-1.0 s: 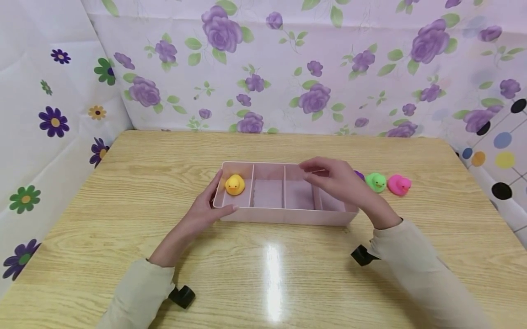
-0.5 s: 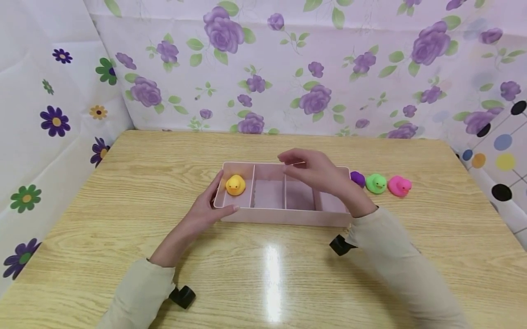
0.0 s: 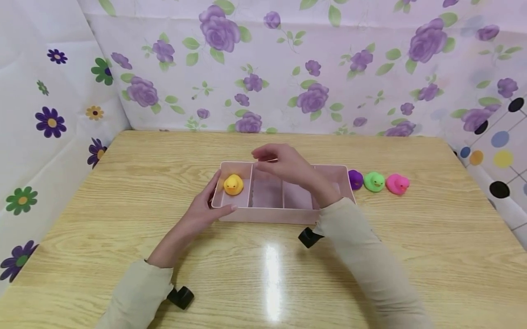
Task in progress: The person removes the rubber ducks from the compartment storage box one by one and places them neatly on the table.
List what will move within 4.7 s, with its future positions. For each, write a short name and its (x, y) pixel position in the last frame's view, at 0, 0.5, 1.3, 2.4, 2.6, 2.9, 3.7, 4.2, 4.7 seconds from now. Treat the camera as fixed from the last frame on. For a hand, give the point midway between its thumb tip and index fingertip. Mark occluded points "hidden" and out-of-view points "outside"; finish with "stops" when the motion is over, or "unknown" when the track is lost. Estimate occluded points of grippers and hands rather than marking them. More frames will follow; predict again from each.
yellow rubber duck: (233, 186) (233, 186) (233, 189) (227, 182) (227, 180) (230, 176) (236, 179) (248, 183) (263, 184)
right hand: (251, 160) (232, 165) (222, 180) (222, 185) (223, 184) (223, 181) (229, 175) (242, 181) (256, 183)

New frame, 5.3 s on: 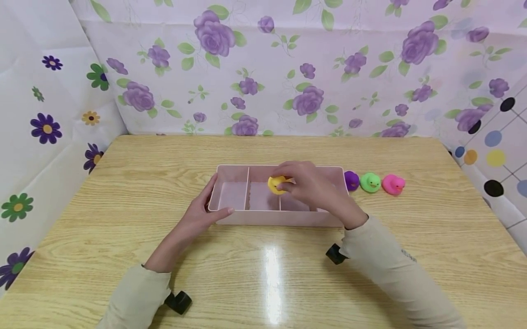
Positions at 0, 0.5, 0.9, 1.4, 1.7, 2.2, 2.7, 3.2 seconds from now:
yellow rubber duck: (278, 185) (296, 180) (310, 177) (330, 174) (342, 173) (364, 167) (384, 169) (407, 170)
right hand: (271, 183) (291, 179) (305, 175) (325, 171) (337, 169) (359, 163) (380, 164) (402, 165)

